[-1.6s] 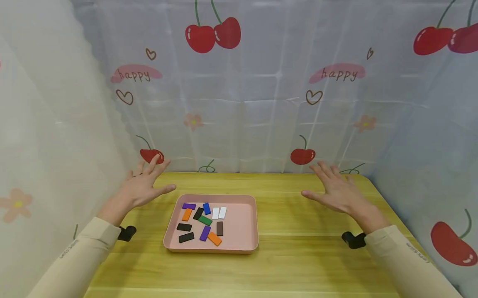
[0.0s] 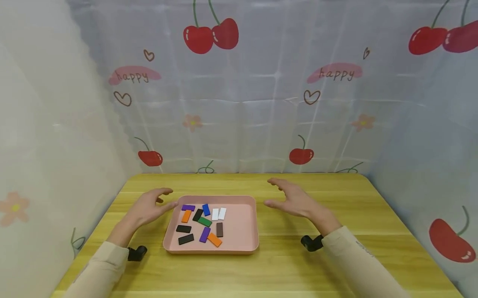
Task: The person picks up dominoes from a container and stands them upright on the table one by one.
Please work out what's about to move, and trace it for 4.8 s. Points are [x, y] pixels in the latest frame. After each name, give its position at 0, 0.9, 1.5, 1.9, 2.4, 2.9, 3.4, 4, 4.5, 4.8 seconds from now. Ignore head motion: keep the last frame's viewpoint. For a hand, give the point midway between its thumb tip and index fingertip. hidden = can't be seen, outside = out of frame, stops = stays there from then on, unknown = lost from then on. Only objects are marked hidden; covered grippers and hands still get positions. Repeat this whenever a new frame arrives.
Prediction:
right hand: [268, 191] [242, 195] [226, 197] [222, 201] [219, 210] [221, 217] [222, 219] [222, 221] [221, 217] [224, 210]

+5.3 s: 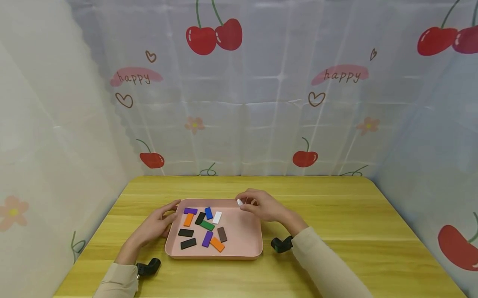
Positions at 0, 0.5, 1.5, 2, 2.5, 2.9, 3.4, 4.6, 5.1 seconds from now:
white domino: [240, 203] [258, 201] [274, 211] stops
right hand: [240, 204] [258, 202] [275, 210] [273, 212] [273, 213] [273, 213] [273, 209] [253, 208] [238, 208]

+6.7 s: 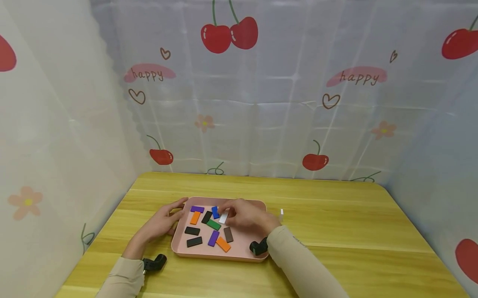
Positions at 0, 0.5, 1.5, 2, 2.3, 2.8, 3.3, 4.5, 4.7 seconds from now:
white domino: [223, 218] [225, 219] [224, 216] [227, 211] [230, 211] [242, 213] [254, 215] [286, 223] [289, 222]
right hand: [224, 218] [224, 222] [225, 219] [226, 212] [231, 213] [242, 215] [253, 217] [286, 222] [289, 221]

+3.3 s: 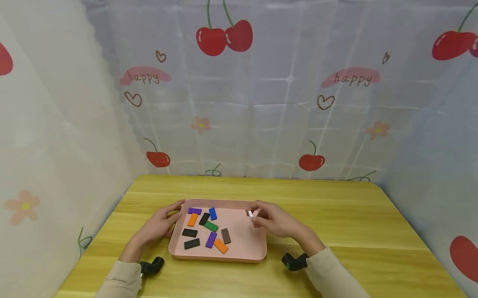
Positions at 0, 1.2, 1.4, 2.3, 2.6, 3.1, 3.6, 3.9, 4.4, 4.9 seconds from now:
white domino: [251, 216] [283, 224] [286, 222] [286, 217] stops
right hand: [250, 218] [282, 223] [286, 221] [287, 215] [288, 214] [288, 214] [289, 208] [282, 212] [262, 213] [239, 214]

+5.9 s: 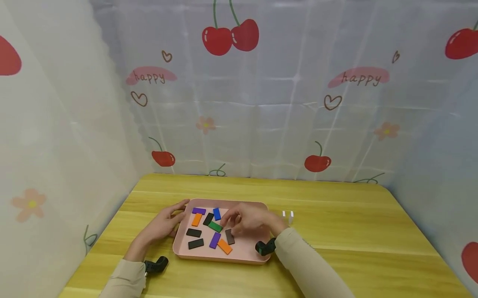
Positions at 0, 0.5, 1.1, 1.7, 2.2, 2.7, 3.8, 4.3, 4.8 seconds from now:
brown domino: [230, 237] [229, 238] [232, 238] [232, 237] [235, 233] [238, 229] [252, 233] [262, 233] [268, 233]
right hand: [230, 230] [230, 239] [232, 243] [231, 240] [235, 236] [239, 232] [251, 232] [260, 231] [268, 230]

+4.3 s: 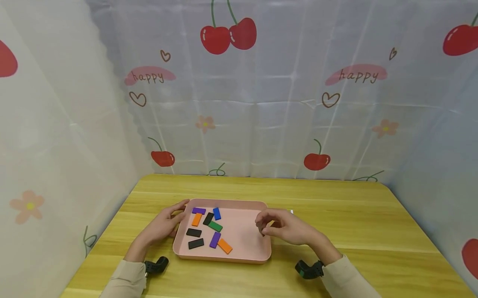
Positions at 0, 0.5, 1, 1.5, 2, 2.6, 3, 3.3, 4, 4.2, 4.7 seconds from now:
brown domino: [262, 231] [268, 231] [281, 231] [292, 230] [299, 227] [299, 220] [299, 218] [299, 218] [298, 217] [298, 217] hidden
right hand: [261, 228] [268, 227] [281, 227] [293, 227] [301, 223] [301, 217] [302, 215] [301, 215] [302, 213] [304, 211] [293, 211]

